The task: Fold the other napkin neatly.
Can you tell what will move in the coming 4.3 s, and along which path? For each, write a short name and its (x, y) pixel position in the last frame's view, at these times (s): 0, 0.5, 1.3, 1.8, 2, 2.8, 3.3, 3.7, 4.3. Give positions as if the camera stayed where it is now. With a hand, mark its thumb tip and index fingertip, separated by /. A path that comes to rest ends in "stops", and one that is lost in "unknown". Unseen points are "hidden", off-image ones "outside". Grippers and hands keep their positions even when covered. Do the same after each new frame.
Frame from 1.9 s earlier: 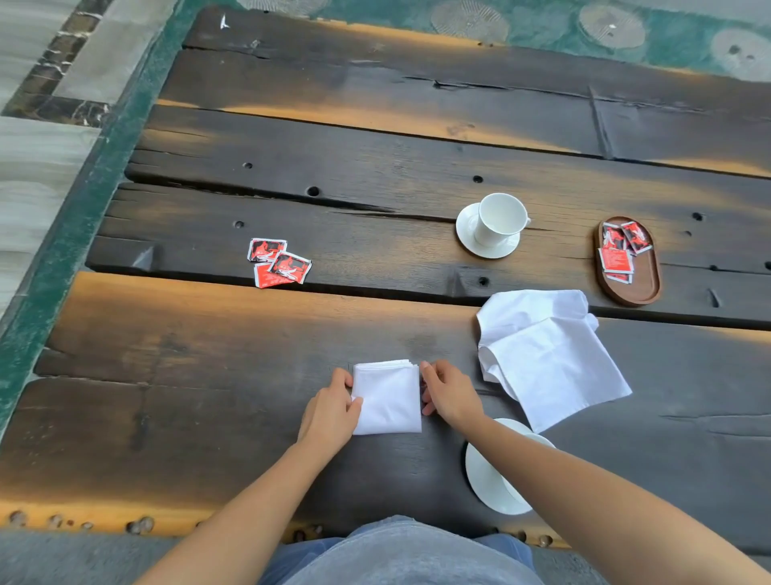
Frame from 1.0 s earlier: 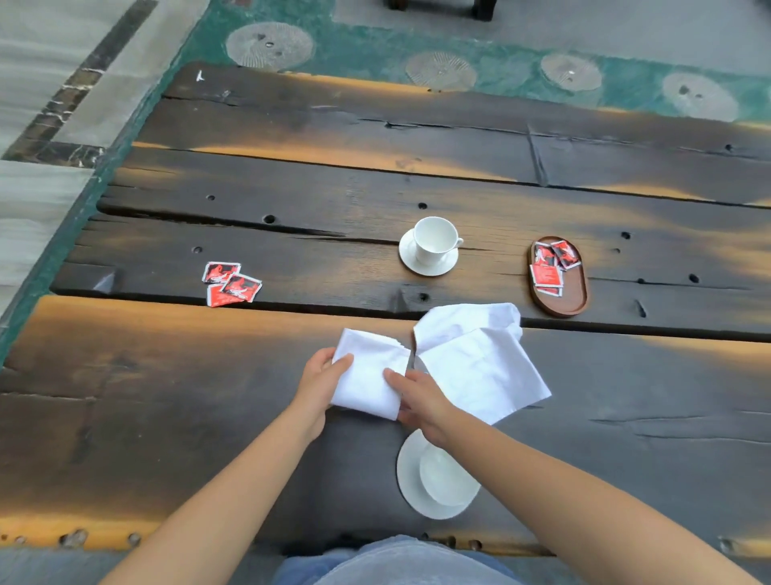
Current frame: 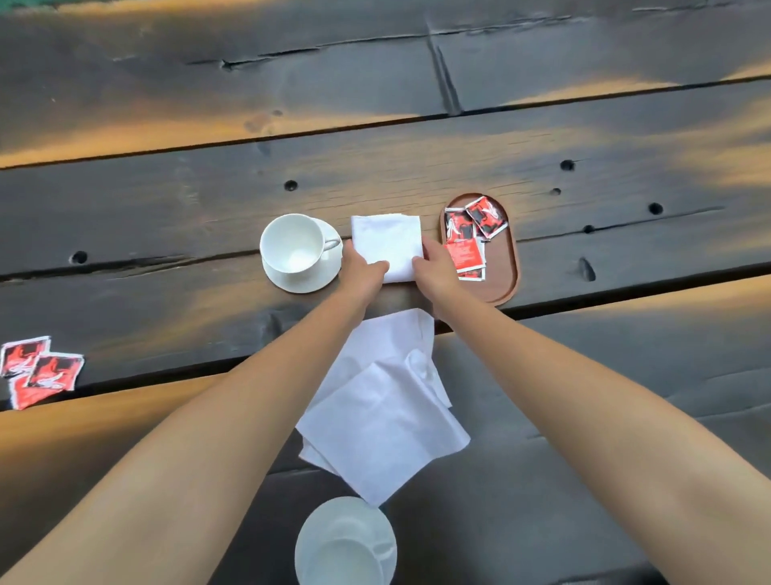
white cloth napkin: (379, 408) (379, 408) (314, 472) (56, 527) outside outside outside outside (173, 500)
left hand: (383, 264)/(361, 243) (371, 328)/(353, 294) (238, 438)/(211, 477) outside outside outside outside outside outside
right hand: (421, 265)/(405, 245) (409, 327)/(419, 292) (357, 410)/(351, 385) (131, 328)/(129, 292) outside (300, 499)/(290, 507) (216, 403)/(221, 407) (132, 409)/(128, 379) (198, 399)/(181, 369)

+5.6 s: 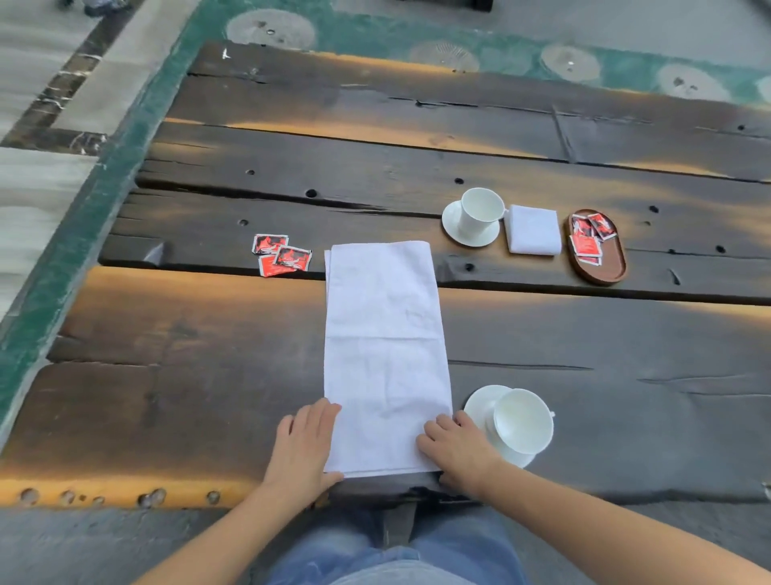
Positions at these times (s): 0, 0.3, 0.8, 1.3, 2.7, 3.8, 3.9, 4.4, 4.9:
white cloth napkin: (385, 356) (384, 356) (383, 328) (385, 324) (381, 340) (383, 344) (375, 342) (361, 339) (382, 350)
left hand: (345, 481)/(333, 419) (351, 519)/(345, 454) (330, 317)/(337, 314) (356, 365)/(361, 332) (381, 392)/(384, 352) (385, 378)/(392, 339) (377, 352)/(386, 329) (349, 350)/(339, 322) (373, 381)/(378, 344)
right hand: (454, 483)/(441, 456) (439, 443)/(432, 442) (437, 290)/(431, 282) (425, 367)/(418, 340) (436, 322)/(441, 325) (415, 334)/(418, 327) (396, 327)/(405, 320) (367, 336)/(356, 328) (409, 356)/(402, 350)

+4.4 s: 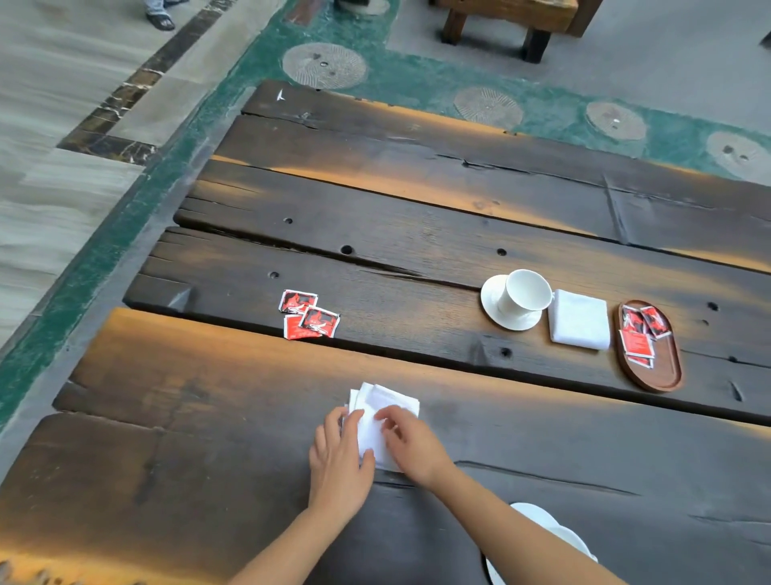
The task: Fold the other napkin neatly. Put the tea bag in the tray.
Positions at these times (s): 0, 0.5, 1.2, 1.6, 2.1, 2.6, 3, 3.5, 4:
white cloth napkin: (381, 421) (401, 434) (443, 515) (450, 499) (450, 499) (450, 499) (450, 499) (450, 499) hidden
bunch of red tea bags: (308, 316) (308, 316) (308, 316) (308, 316) (307, 316) (313, 324) (327, 314) (475, 387) (660, 383)
left hand: (368, 444)/(361, 407) (389, 481)/(400, 435) (405, 554)/(442, 513) (376, 451)/(379, 412) (308, 343)/(302, 290) (305, 339)/(312, 304) (306, 315)/(312, 314) (459, 386)/(463, 380) (644, 375)/(639, 373)
right hand: (390, 429)/(377, 416) (433, 459)/(425, 446) (464, 525)/(473, 535) (424, 451)/(423, 458) (317, 335)/(318, 303) (327, 330)/(325, 311) (344, 314)/(342, 324) (500, 393)/(485, 381) (682, 400)/(683, 390)

